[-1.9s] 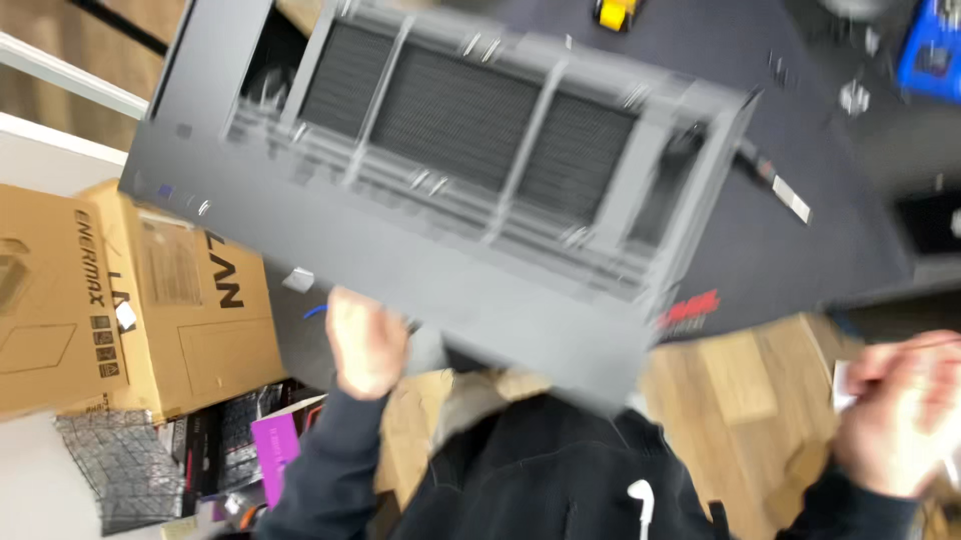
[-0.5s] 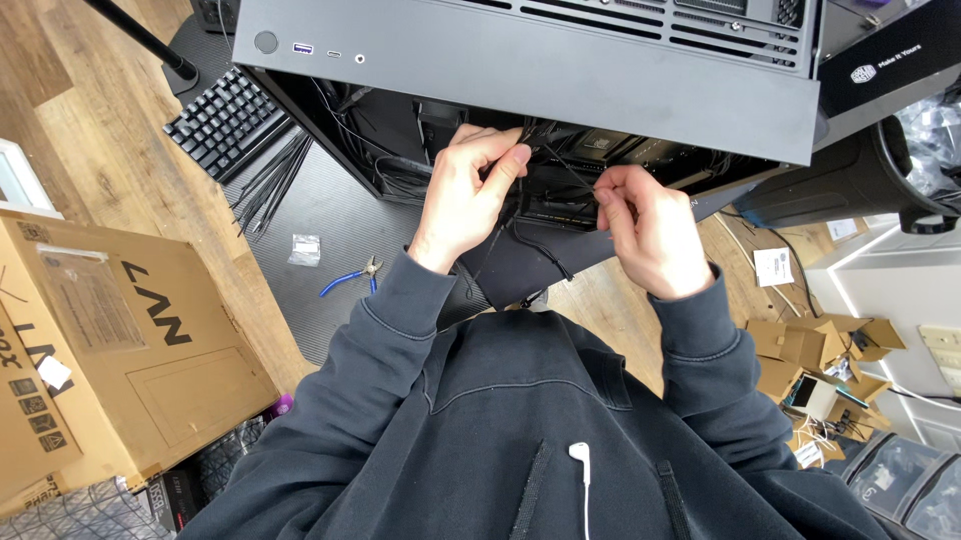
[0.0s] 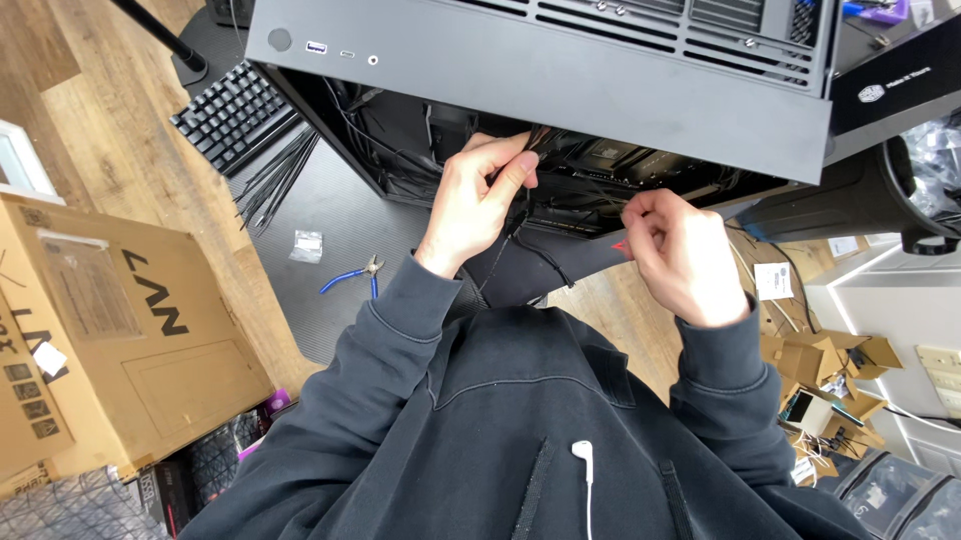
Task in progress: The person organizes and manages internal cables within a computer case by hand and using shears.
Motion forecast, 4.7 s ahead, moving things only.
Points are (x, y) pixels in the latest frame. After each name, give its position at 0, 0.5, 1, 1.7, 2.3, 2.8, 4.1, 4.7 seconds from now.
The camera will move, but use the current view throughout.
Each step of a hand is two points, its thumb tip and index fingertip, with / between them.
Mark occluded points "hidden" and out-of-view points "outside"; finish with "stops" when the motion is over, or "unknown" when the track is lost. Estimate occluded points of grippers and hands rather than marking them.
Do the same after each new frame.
black zip tie: (586, 183) (567, 185) (563, 175) (565, 173) (608, 168) (596, 163) (624, 175) (574, 157)
bundle of black cables: (526, 180) (532, 184) (531, 188) (530, 183) (537, 167) (556, 173) (570, 179) (554, 202)
left hand: (532, 156)/(541, 168) (537, 158)/(531, 132) (546, 161)/(518, 127) (543, 151)/(537, 144) (521, 133)/(524, 122) (536, 126)/(537, 121) (553, 141)/(561, 141) (555, 152)/(568, 140)
right hand: (627, 220)/(627, 221) (597, 204)/(590, 205) (598, 192)/(587, 195) (596, 193)/(590, 187) (622, 174)/(613, 168) (612, 158)/(590, 164) (644, 171)/(639, 178) (585, 159)/(590, 153)

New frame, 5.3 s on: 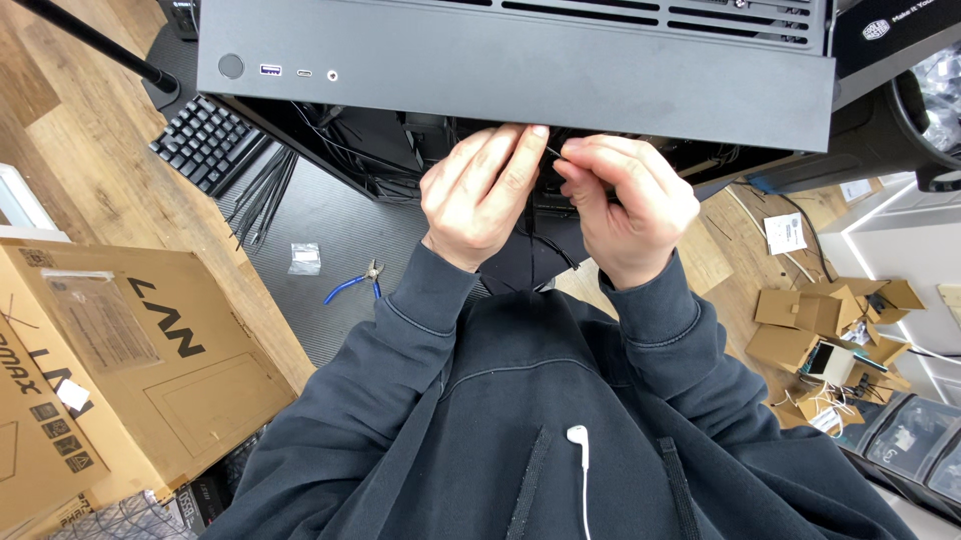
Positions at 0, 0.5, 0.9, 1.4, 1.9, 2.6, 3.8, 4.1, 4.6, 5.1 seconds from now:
black zip tie: (551, 152) (566, 159) (577, 164) (591, 170) (557, 155) (569, 160) (530, 133) (530, 137) (520, 136) (521, 136)
bundle of black cables: (535, 202) (541, 215) (544, 215) (524, 184) (533, 183) (536, 221) (527, 181) stops
left hand: (531, 145)/(545, 130) (542, 156)/(560, 138) (545, 175)/(559, 159) (516, 127)/(530, 126) (530, 132)/(515, 127) (531, 143)/(516, 156) (514, 149)/(518, 133) (513, 142)/(516, 136) (497, 146)/(496, 149) (502, 156)/(499, 162)
right hand: (561, 157)/(567, 147) (563, 150)/(576, 148) (578, 161)/(567, 161) (738, 184)/(704, 186) (570, 178)/(562, 207) (597, 154)/(566, 197) (551, 144)/(538, 137) stops

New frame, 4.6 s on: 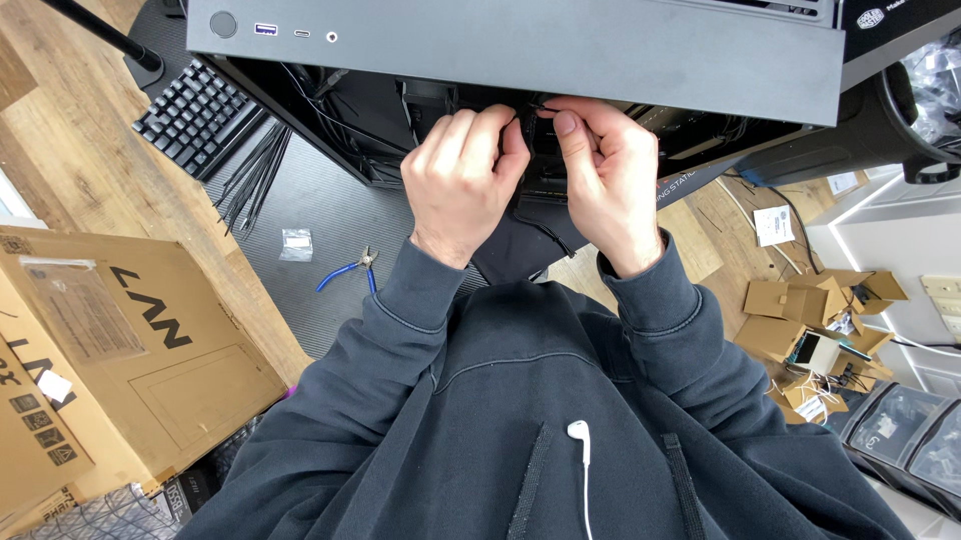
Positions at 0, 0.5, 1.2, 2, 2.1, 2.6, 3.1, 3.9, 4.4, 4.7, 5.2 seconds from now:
black zip tie: (529, 110) (529, 110) (532, 108) (514, 141) (511, 146) (562, 136) (562, 163) (552, 109) (550, 115) (594, 150) (594, 150)
bundle of black cables: (530, 162) (529, 161) (528, 163) (534, 115) (545, 120) (533, 164) (545, 149) (542, 146) (541, 151) (518, 152) (522, 158)
left hand: (505, 120)/(504, 123) (510, 130)/(507, 137) (511, 118)/(509, 135) (527, 135)/(514, 140) (522, 132)/(517, 139) (547, 105)/(534, 105) (533, 106)/(522, 112) (539, 106)/(518, 121) (540, 121)/(523, 113) (425, 160)/(424, 152) (521, 159)/(514, 123)
right hand: (563, 114)/(544, 108) (562, 117)/(546, 106) (563, 114)/(546, 107) (538, 159)/(518, 145) (522, 176)/(510, 161) (592, 164)/(582, 170) (581, 115)/(596, 168) (572, 104)/(588, 147) (562, 131)/(591, 177) (634, 165)/(599, 168) (500, 171)/(508, 148)

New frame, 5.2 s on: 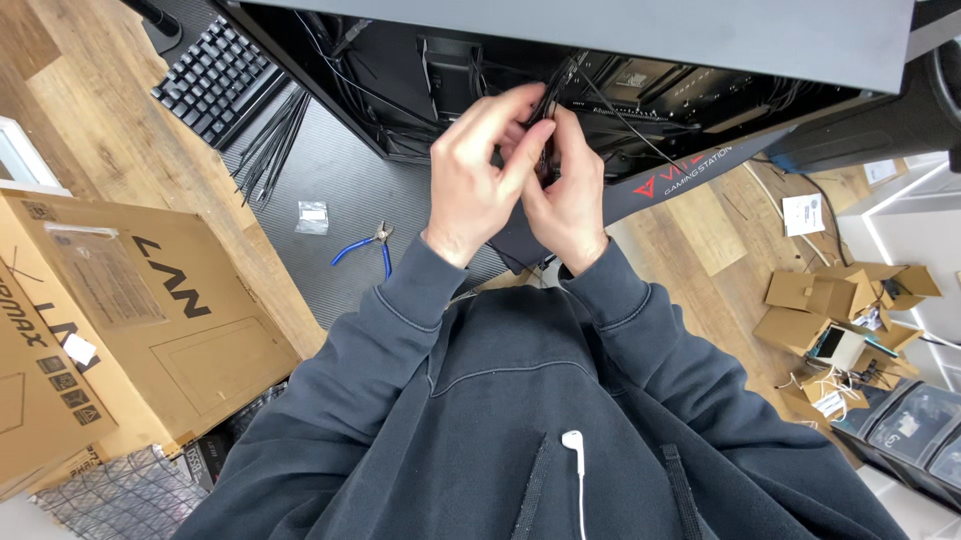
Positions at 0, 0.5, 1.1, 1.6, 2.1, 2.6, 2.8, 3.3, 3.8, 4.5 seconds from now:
bundle of black cables: (547, 127) (551, 135) (572, 153) (565, 167) (587, 173) (567, 174) (559, 175) (528, 177) (528, 174) (522, 187)
left hand: (546, 128)/(540, 89) (523, 125)/(531, 103) (515, 193)/(507, 156) (560, 273)/(548, 272) (524, 303)/(509, 293) (464, 228)/(466, 226) (441, 214)/(450, 222) (473, 200)/(493, 202) (519, 239)/(516, 251) (499, 257)/(491, 279)
right hand: (522, 142)/(532, 118) (541, 169)/(562, 129) (540, 185)/(535, 172) (538, 179)/(534, 143) (532, 187)/(550, 188) (536, 202)/(524, 191) (533, 211)/(520, 198) (517, 250)/(498, 248) (493, 269)/(491, 262) (543, 142)/(562, 114)

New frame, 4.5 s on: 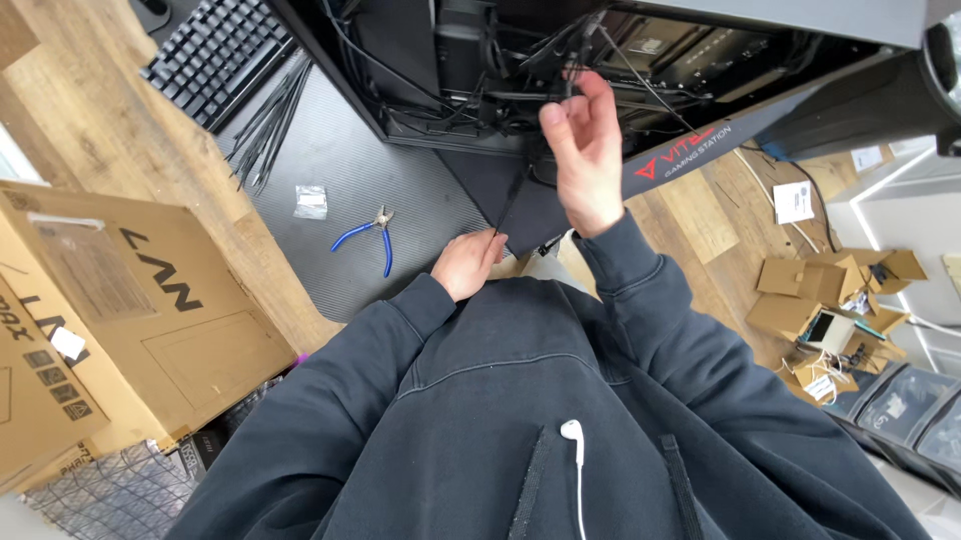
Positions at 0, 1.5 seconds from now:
bundle of black cables: (527, 162) (545, 145)
right hand: (551, 110)/(569, 83) (521, 161)/(509, 186)

